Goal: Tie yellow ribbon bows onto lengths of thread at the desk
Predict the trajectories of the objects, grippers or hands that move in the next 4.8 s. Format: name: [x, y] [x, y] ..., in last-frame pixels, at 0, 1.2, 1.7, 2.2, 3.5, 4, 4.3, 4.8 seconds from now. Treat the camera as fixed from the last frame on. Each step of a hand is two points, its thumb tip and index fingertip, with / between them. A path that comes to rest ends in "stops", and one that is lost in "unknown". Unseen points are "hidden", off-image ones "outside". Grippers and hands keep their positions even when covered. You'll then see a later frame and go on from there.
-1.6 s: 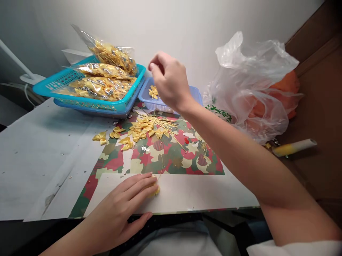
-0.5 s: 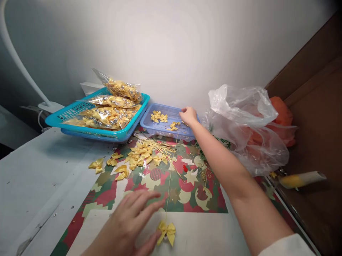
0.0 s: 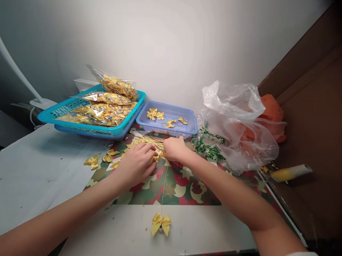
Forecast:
short gold cord: hidden hidden [168, 167] [166, 165] [166, 181] [165, 182] [165, 182] [165, 184]
left hand: [156, 162]/[156, 160] [148, 152]/[144, 159] [166, 171]/[164, 177] [161, 168]/[156, 175] [163, 174]/[164, 175] [162, 172]/[161, 174] [162, 173]/[163, 175] [161, 175]/[162, 179]
right hand: [165, 155]/[165, 152] [182, 160]/[178, 165] [173, 166]/[173, 169] [170, 168]/[170, 169] [169, 172]/[172, 173] [167, 172]/[169, 174] [167, 171]/[169, 174] [167, 176]/[163, 176]

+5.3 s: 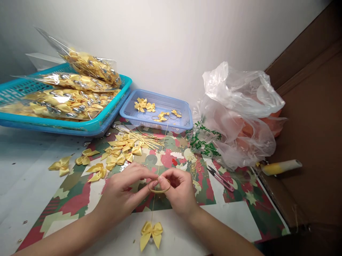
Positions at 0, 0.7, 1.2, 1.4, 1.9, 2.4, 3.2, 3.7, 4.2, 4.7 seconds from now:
yellow ribbon bow with silver bell: [151, 233] [152, 233] [152, 231] [152, 229] [162, 201] [163, 203] [162, 217] [157, 207] [156, 202] [158, 200]
short gold cord: [159, 192] [161, 247] outside outside [173, 223] [163, 249] [157, 253] outside [169, 182] [151, 188]
left hand: [154, 181]/[158, 181] [143, 225]/[147, 221] [146, 230]/[146, 228] [149, 229]/[144, 226] [163, 204]/[160, 205] [155, 201]/[157, 209] [154, 207]/[147, 220] [151, 209]/[143, 218] [151, 201]/[144, 211] [146, 198]/[145, 206]
right hand: [158, 179]/[157, 184] [166, 224]/[164, 231] [160, 240]/[156, 248] [159, 231]/[155, 240] [170, 200]/[168, 210] [168, 211]/[165, 214] [165, 240]/[162, 240] [162, 239]/[162, 239] [188, 195]/[185, 166] [151, 209]/[152, 201]

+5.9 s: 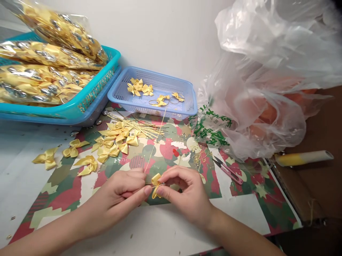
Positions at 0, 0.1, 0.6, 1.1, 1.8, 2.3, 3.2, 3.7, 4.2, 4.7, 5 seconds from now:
short gold cord: hidden hidden hidden hidden [149, 183] [145, 185] [140, 188] [157, 181] [132, 183] [136, 182] [138, 181]
left hand: [150, 186]/[133, 209] [154, 192]/[137, 207] [150, 185]/[140, 205] [151, 186]/[138, 205] [146, 185]/[130, 206] [148, 190]/[129, 210] [148, 184]/[120, 197] [146, 180]/[118, 194] [149, 181]/[118, 192] [152, 181]/[122, 192] [153, 180]/[119, 189]
right hand: [153, 193]/[156, 186] [150, 199]/[155, 183] [156, 191]/[163, 185] [159, 191]/[163, 191] [160, 194]/[164, 196] [156, 196]/[161, 199] [161, 192]/[164, 198] [158, 192]/[164, 199] [157, 189]/[165, 199] [157, 194]/[162, 197] [159, 187]/[166, 196]

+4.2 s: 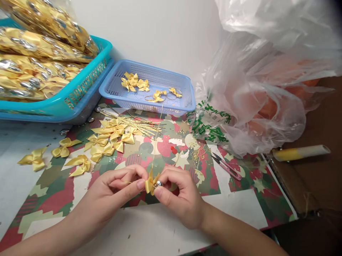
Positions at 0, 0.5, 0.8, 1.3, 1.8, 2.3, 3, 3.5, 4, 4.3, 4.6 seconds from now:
short gold cord: [127, 183] [132, 182] [134, 181] [135, 180] [133, 179] [135, 181] [141, 179] stops
left hand: [146, 180]/[113, 192] [149, 180]/[117, 192] [149, 179]/[114, 189] [150, 178]/[118, 191] [149, 178]/[114, 193] [151, 179]/[115, 195] [147, 180]/[126, 193] [150, 191]/[138, 192] [149, 187]/[134, 192] [152, 186]/[135, 191] [152, 186]/[130, 190]
right hand: [154, 189]/[162, 198] [154, 194]/[160, 197] [156, 187]/[164, 196] [155, 184]/[163, 195] [141, 202]/[156, 192] [159, 187]/[162, 192] [158, 183]/[161, 189] [155, 186]/[158, 191] [156, 184]/[155, 191] [154, 187]/[156, 192] [155, 187]/[159, 190]

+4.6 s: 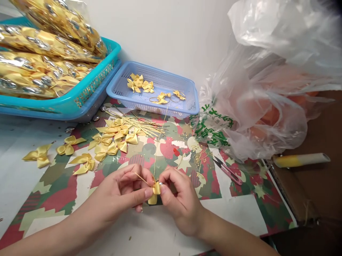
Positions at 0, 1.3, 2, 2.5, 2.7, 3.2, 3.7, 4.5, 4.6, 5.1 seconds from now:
yellow ribbon bow with silver bell: [156, 191] [156, 188] [150, 190] [151, 191] [155, 185] [151, 184] [151, 180] [155, 178] [154, 176] [157, 179]
short gold cord: [142, 178] hidden [134, 199] [138, 198] [146, 182] [159, 180] [153, 174] [143, 165] [158, 182] [145, 164]
left hand: [155, 187]/[133, 190] [143, 176]/[138, 195] [145, 172]/[122, 198] [136, 175]/[118, 205] [141, 172]/[120, 194] [148, 171]/[116, 186] [147, 164]/[134, 175] [152, 179]/[140, 173] [151, 178]/[142, 172] [153, 179]/[144, 176]
right hand: [159, 188]/[162, 192] [156, 184]/[160, 197] [156, 190]/[162, 198] [158, 194]/[159, 201] [159, 189]/[162, 195] [148, 191]/[158, 184] [154, 187]/[158, 195] [152, 187]/[167, 187] [150, 191]/[170, 184] [152, 189]/[159, 176]

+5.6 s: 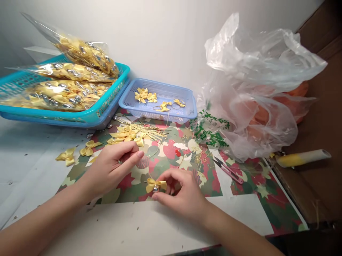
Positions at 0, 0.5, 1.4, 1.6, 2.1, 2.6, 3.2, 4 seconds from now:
yellow ribbon bow with silver bell: [156, 186] [149, 196] [156, 187] [149, 193] [150, 194] [147, 175] [153, 179] [153, 179]
short gold cord: [158, 170] [166, 177] [166, 177] [162, 178] [159, 179] hidden hidden [151, 164]
long thin pale thread: [159, 145] [157, 145] [160, 142] [158, 152] stops
left hand: [143, 152]/[129, 165] [147, 162]/[140, 166] [160, 160]/[156, 164] [153, 156]/[158, 154] [149, 200]/[156, 195] [136, 179]/[146, 186] [151, 170]/[150, 175] [142, 156]/[141, 164]
right hand: [151, 197]/[157, 187] [149, 210]/[153, 201] [144, 225]/[150, 215] [163, 197]/[167, 192] [160, 180]/[160, 181] [193, 168]/[189, 177] [159, 168]/[161, 174] [161, 168]/[165, 175]

